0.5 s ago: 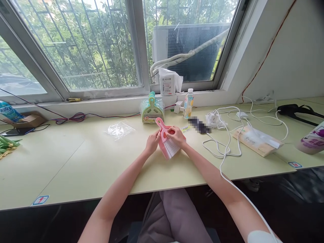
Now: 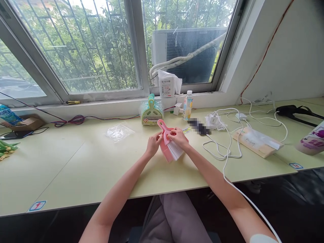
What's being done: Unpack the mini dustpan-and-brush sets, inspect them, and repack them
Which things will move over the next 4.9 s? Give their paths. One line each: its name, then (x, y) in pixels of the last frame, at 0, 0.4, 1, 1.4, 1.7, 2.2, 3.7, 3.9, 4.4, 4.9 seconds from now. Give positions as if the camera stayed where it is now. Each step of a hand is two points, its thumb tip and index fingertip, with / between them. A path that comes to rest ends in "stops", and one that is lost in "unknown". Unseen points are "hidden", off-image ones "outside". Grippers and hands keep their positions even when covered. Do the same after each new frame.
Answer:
pink mini dustpan: (168, 146) (160, 140) (154, 143) (155, 143) (163, 144) (169, 144) (169, 145) (170, 145) stops
pink mini brush with white bristles: (171, 141) (185, 131) (184, 141) (184, 139) (175, 135) (170, 141) (168, 143) (169, 142) stops
left hand: (163, 135)/(165, 133) (151, 134)/(154, 136) (143, 134)/(143, 139) (145, 136)/(143, 142) (154, 139)/(152, 147) (156, 143)/(159, 139) (153, 143)/(157, 142) (154, 143)/(158, 142) stops
right hand: (168, 136)/(171, 137) (183, 124)/(183, 129) (179, 136)/(180, 136) (179, 135)/(180, 135) (172, 135)/(173, 135) (164, 142)/(164, 140) stops

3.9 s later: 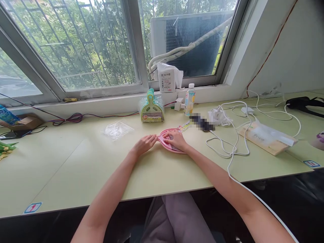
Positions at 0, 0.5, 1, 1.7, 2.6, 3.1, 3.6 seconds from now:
pink mini dustpan: (171, 142) (172, 141) (173, 142) (174, 142) (172, 141) (171, 140) (156, 133)
pink mini brush with white bristles: (170, 140) (171, 139) (172, 139) (172, 140) (171, 140) (172, 136) (156, 133)
left hand: (153, 141)/(158, 139) (156, 142)/(160, 140) (156, 142)/(159, 140) (156, 143)/(159, 141) (155, 143)/(162, 141) (172, 142)/(168, 128) (150, 130)/(150, 129)
right hand: (164, 140)/(164, 139) (165, 140)/(165, 139) (166, 141)/(166, 139) (166, 142)/(166, 141) (165, 140)/(166, 140) (168, 130)/(169, 129) (179, 132)/(179, 128)

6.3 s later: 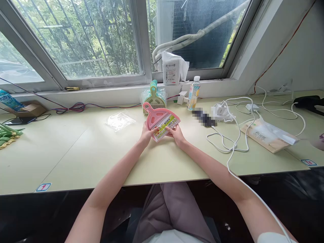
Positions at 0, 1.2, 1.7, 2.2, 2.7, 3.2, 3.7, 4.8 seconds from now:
pink mini dustpan: (160, 121) (166, 120) (166, 121) (161, 127) (161, 128) (161, 127) (165, 119) (163, 120)
pink mini brush with white bristles: (159, 119) (165, 117) (165, 118) (159, 126) (159, 127) (160, 126) (164, 116) (162, 117)
clear plastic bag: (120, 122) (120, 122) (122, 128) (125, 127) (137, 113) (147, 114) (143, 117) (152, 115)

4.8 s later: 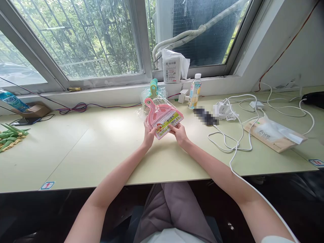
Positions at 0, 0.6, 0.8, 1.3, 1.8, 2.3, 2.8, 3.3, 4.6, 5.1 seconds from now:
pink mini dustpan: (163, 119) (166, 116) (165, 117) (166, 119) (162, 120) (156, 126) (157, 125) (164, 119) (159, 121) (164, 121)
pink mini brush with white bristles: (162, 116) (164, 113) (163, 115) (164, 116) (161, 117) (153, 122) (154, 122) (163, 116) (158, 118) (164, 119)
colorful printed label card: (168, 125) (170, 122) (169, 123) (170, 123) (169, 125) (165, 128) (165, 127) (168, 125) (161, 126) (166, 128)
clear plastic bag: (151, 115) (150, 112) (150, 114) (151, 112) (149, 117) (144, 129) (144, 126) (148, 114) (158, 121) (164, 123)
left hand: (159, 125)/(151, 114) (160, 127)/(162, 118) (159, 126)/(161, 124) (158, 127)/(161, 125) (160, 130)/(165, 122) (160, 129)/(163, 120) (160, 129)/(164, 121) (154, 120)/(137, 114) (153, 127)/(155, 123) (161, 129)/(162, 124)
right hand: (169, 124)/(170, 123) (170, 123)/(172, 122) (169, 124)/(171, 123) (169, 124)/(171, 123) (166, 126)/(169, 124) (162, 131)/(163, 127) (162, 131)/(163, 127) (169, 124)/(170, 123) (174, 122)/(171, 122) (175, 122)/(176, 115)

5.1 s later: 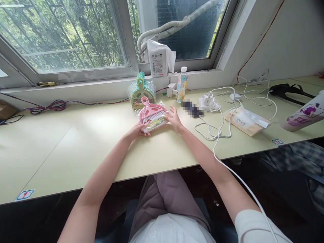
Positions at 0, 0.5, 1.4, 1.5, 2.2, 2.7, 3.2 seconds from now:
pink mini dustpan: (153, 115) (155, 110) (140, 98) stops
pink mini brush with white bristles: (152, 113) (155, 108) (140, 97) stops
colorful printed label card: (155, 123) (156, 118) (141, 104) (141, 104) (141, 107) stops
clear plastic bag: (153, 117) (155, 112) (141, 100) stops
left hand: (150, 124)/(151, 119) (145, 120)/(144, 118) (134, 107)/(130, 104) (133, 108)/(129, 105) (131, 106)/(126, 104) (115, 114)/(113, 112) (119, 118)/(119, 116)
right hand: (164, 117)/(164, 109) (164, 115)/(167, 110) (152, 103)/(155, 100) (152, 104)/(155, 100) (153, 102)/(155, 102) (163, 107)/(163, 106) (162, 115)/(159, 114)

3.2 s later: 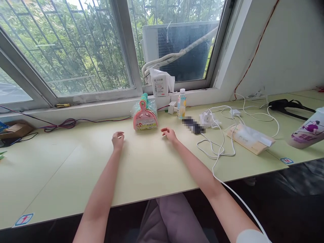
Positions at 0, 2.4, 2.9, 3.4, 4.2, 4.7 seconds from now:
left hand: (124, 135)/(124, 133) (126, 135)/(125, 132) (127, 134)/(128, 131) (155, 136)/(159, 134) (158, 140)/(161, 138) (156, 141)/(160, 140)

